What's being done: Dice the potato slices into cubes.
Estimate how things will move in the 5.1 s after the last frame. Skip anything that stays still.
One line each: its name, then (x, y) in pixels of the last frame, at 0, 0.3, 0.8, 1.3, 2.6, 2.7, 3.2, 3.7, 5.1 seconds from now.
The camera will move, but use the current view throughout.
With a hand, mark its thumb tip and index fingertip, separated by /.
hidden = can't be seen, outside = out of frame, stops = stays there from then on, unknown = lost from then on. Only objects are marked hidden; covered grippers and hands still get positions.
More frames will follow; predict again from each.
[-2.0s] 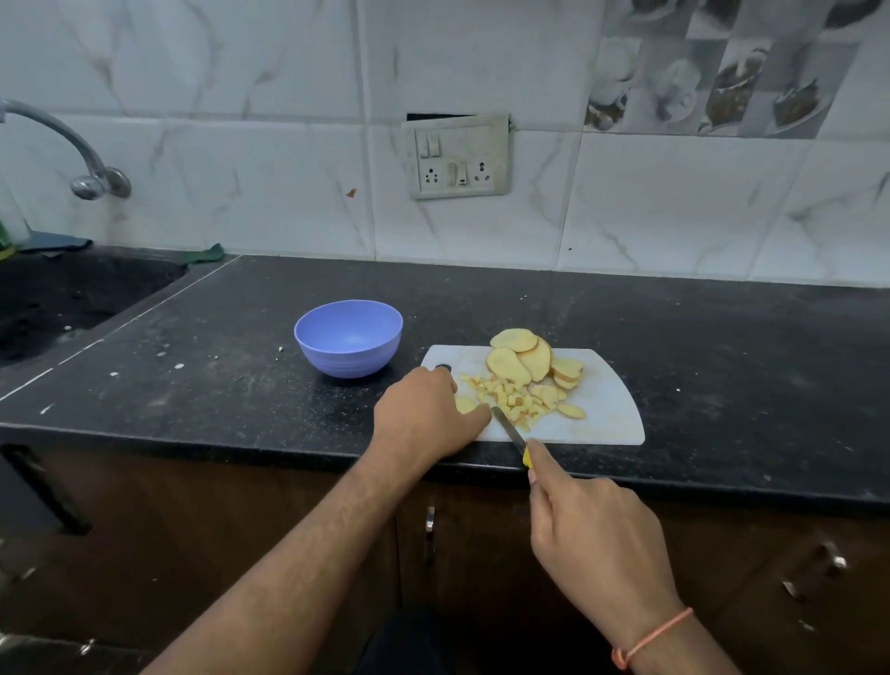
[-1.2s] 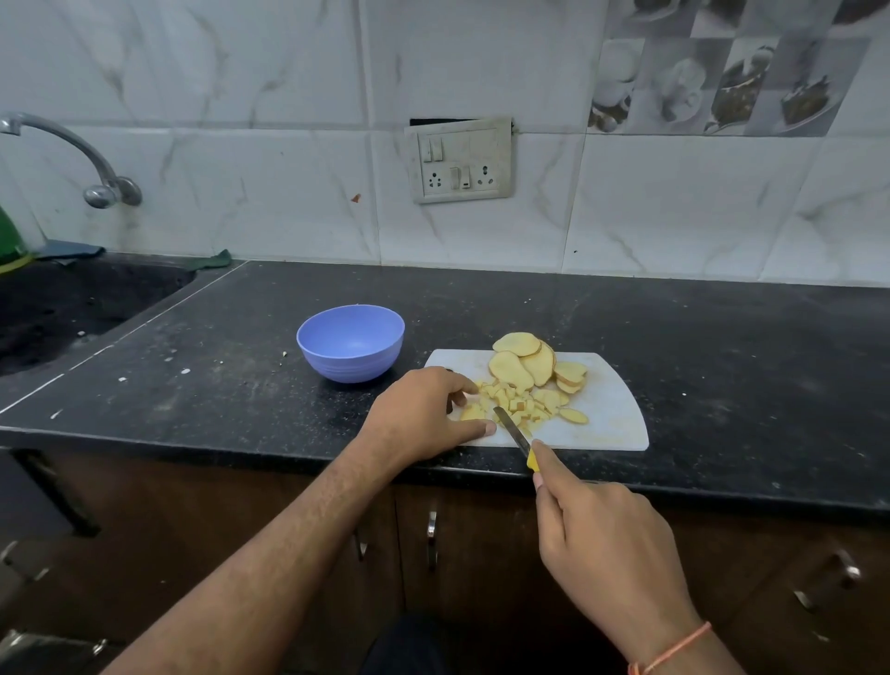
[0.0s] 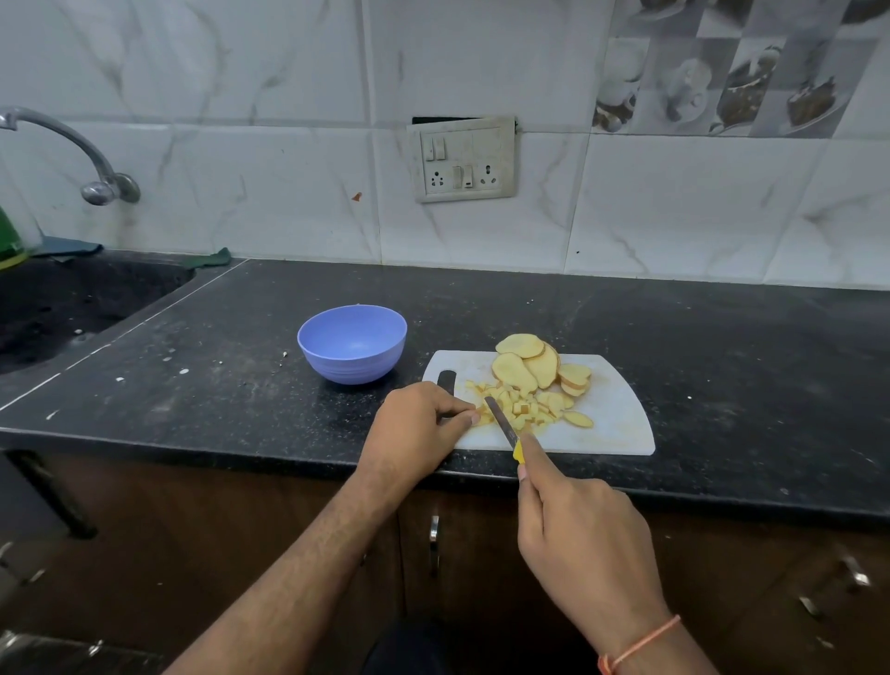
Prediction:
small knife with yellow handle: (510, 436) (492, 432) (501, 456) (506, 431) (500, 438) (494, 432) (473, 432) (499, 448) (584, 372)
small potato slice piece: (481, 415) (474, 418) (476, 419) (473, 419) (469, 419) (467, 418) (459, 420) (461, 417) hidden
left hand: (475, 410)/(476, 404) (474, 410)/(475, 404) (474, 411)/(471, 404) (465, 411)/(467, 403) (462, 422)/(457, 420) (458, 424)/(457, 420) (451, 423)/(454, 424) (452, 419)/(449, 429) (515, 366)/(518, 361)
right hand: (518, 487)/(519, 447) (500, 469)/(497, 413) (523, 552)/(519, 487) (517, 465)/(510, 416) (507, 503)/(510, 452) (498, 487)/(500, 436) (477, 471)/(477, 414) (516, 524)/(511, 470) (618, 393)/(600, 367)

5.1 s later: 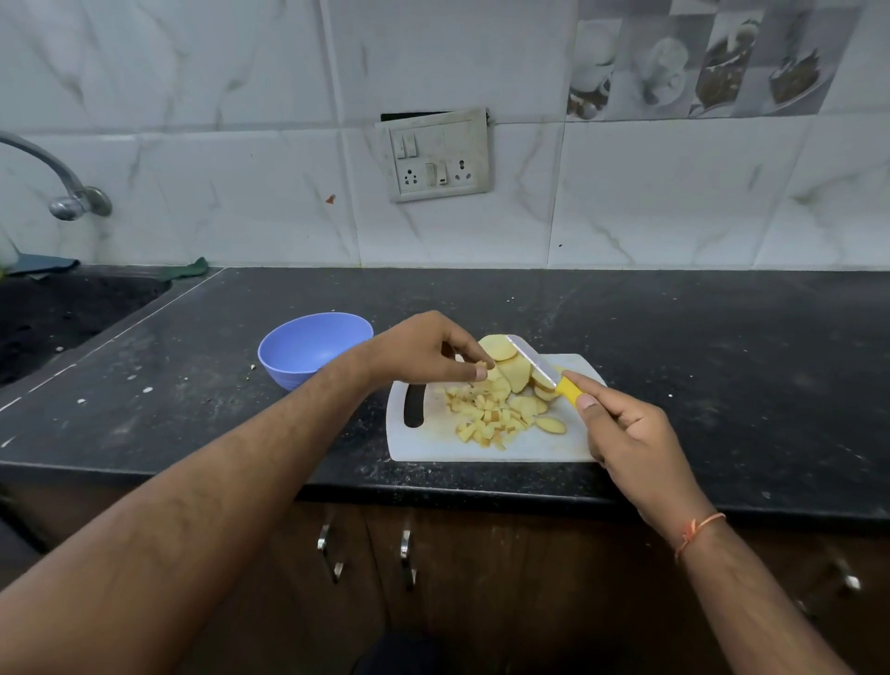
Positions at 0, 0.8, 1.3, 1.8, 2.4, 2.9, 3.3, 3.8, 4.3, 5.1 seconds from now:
small knife with yellow handle: (552, 376) (554, 374) (554, 375) (522, 415) (508, 417) (497, 410) (488, 412) (460, 419) (473, 398) (475, 403)
long oval potato slice: (491, 381) (488, 375) (487, 354) (436, 366) (434, 365) (430, 363) (428, 361) (430, 360) (431, 360) (414, 350)
pile of diced potato: (487, 416) (487, 416) (487, 416) (487, 416) (488, 406) (482, 404) (483, 399) (491, 402) stops
left hand: (483, 372)/(487, 366) (484, 366)/(478, 357) (477, 359)/(480, 344) (431, 377)/(420, 370) (428, 376)/(419, 369) (428, 374)/(417, 366) (426, 373)/(417, 365) (427, 374)/(418, 367) (427, 373)/(418, 365) (409, 360)/(401, 353)
right hand: (588, 397)/(569, 371) (589, 395)/(571, 368) (591, 396)/(573, 370) (557, 441)/(540, 402) (545, 451)/(527, 412) (522, 449)/(512, 410) (511, 445)/(501, 406) (483, 448)/(473, 405) (494, 428)/(484, 391) (492, 425)/(487, 387)

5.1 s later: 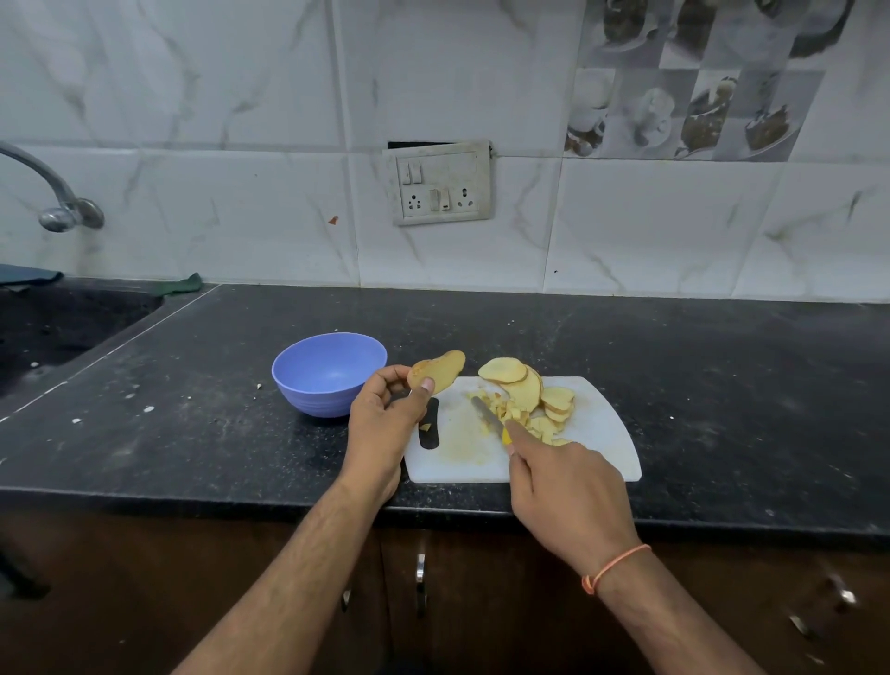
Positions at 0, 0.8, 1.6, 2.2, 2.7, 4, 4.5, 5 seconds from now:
small knife with yellow handle: (496, 425) (462, 448) (485, 442) (514, 437) (507, 445) (474, 424) (494, 470) (490, 436)
long oval potato slice: (437, 372) (426, 355) (425, 350) (451, 386) (466, 450) (463, 436) stops
left hand: (427, 381)/(418, 375) (418, 366)/(410, 366) (421, 365)/(409, 366) (445, 394)/(442, 385) (476, 480)/(463, 414) (470, 463)/(459, 417) (472, 464)/(458, 413) (464, 464)/(450, 419)
right hand: (515, 446)/(506, 409) (483, 453)/(470, 431) (506, 457)/(495, 422) (534, 461)/(527, 417) (526, 462)/(517, 416) (476, 436)/(482, 438) (505, 484)/(502, 479) (509, 445)/(513, 460)

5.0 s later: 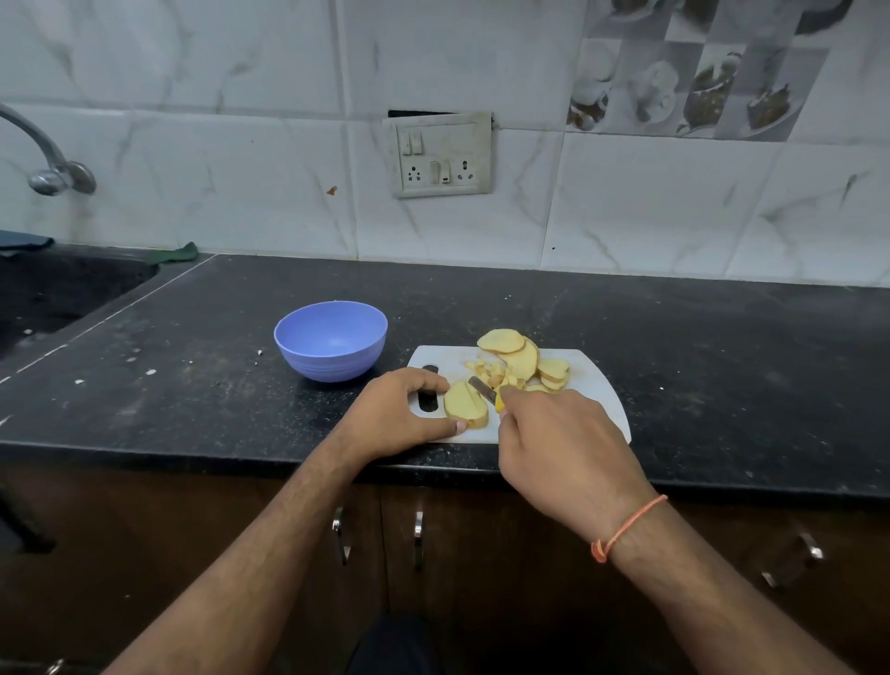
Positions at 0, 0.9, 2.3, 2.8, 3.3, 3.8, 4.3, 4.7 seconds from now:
small knife with yellow handle: (489, 395) (483, 429) (477, 434) (473, 405) (458, 403) (478, 435) (526, 424) (523, 419)
left hand: (462, 427)/(449, 385) (461, 427)/(449, 390) (454, 424)/(447, 396) (455, 421)/(448, 391) (452, 420)/(444, 386) (453, 420)/(443, 390) (505, 408)/(457, 363) (473, 410)/(459, 376)
right hand: (508, 403)/(511, 418) (495, 450)/(489, 422) (486, 457)/(482, 431) (484, 416)/(482, 411) (469, 426)/(462, 402) (494, 449)/(487, 433) (539, 445)/(526, 409) (540, 441)/(529, 403)

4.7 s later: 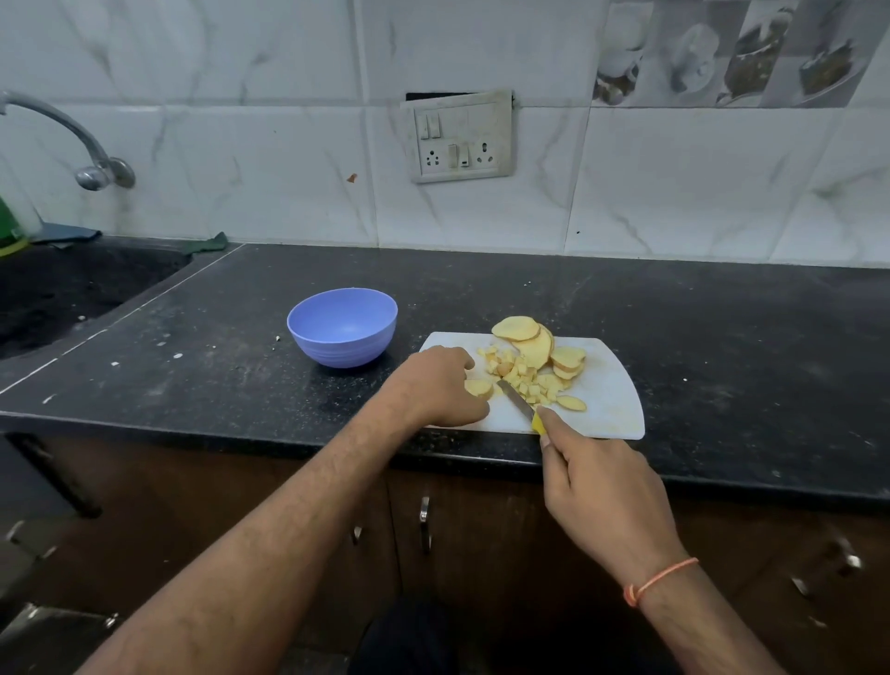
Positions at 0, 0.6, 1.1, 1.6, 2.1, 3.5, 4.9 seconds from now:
small knife with yellow handle: (526, 409) (497, 402) (494, 424) (509, 415) (472, 393) (468, 397) (463, 398)
long oval potato slice: (478, 387) (459, 394) (457, 395) (456, 395) (452, 393) stops
left hand: (479, 399)/(468, 364) (464, 407)/(458, 381) (465, 404)/(457, 379) (457, 407)/(450, 377) (457, 405)/(450, 378) (454, 406)/(446, 374) (449, 404)/(442, 368)
right hand: (541, 431)/(533, 393) (506, 423)/(505, 379) (500, 475)/(498, 412) (519, 468)/(518, 422) (477, 435)/(481, 377) (477, 444)/(478, 382) (473, 443)/(471, 384)

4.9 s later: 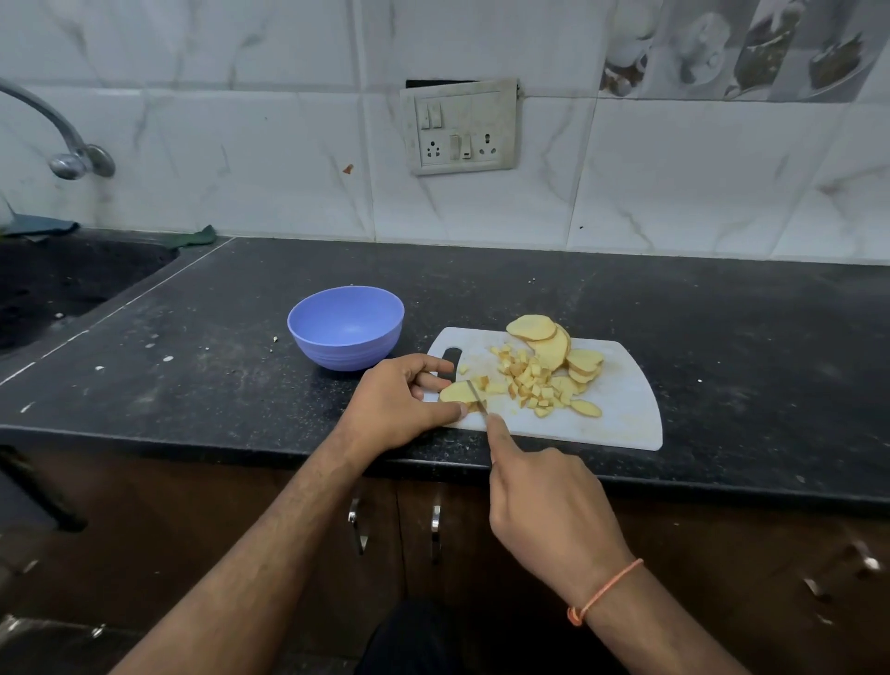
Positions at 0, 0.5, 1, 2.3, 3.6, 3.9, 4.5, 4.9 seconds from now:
small knife with yellow handle: (481, 405) (509, 435) (502, 419) (481, 404) (507, 425) (503, 420) (501, 384) (478, 402)
right hand: (493, 453)/(489, 390) (540, 511)/(526, 449) (518, 470)/(506, 415) (493, 433)/(488, 382) (532, 474)/(517, 418) (527, 460)/(514, 402) (514, 410)/(511, 365) (488, 423)/(486, 375)

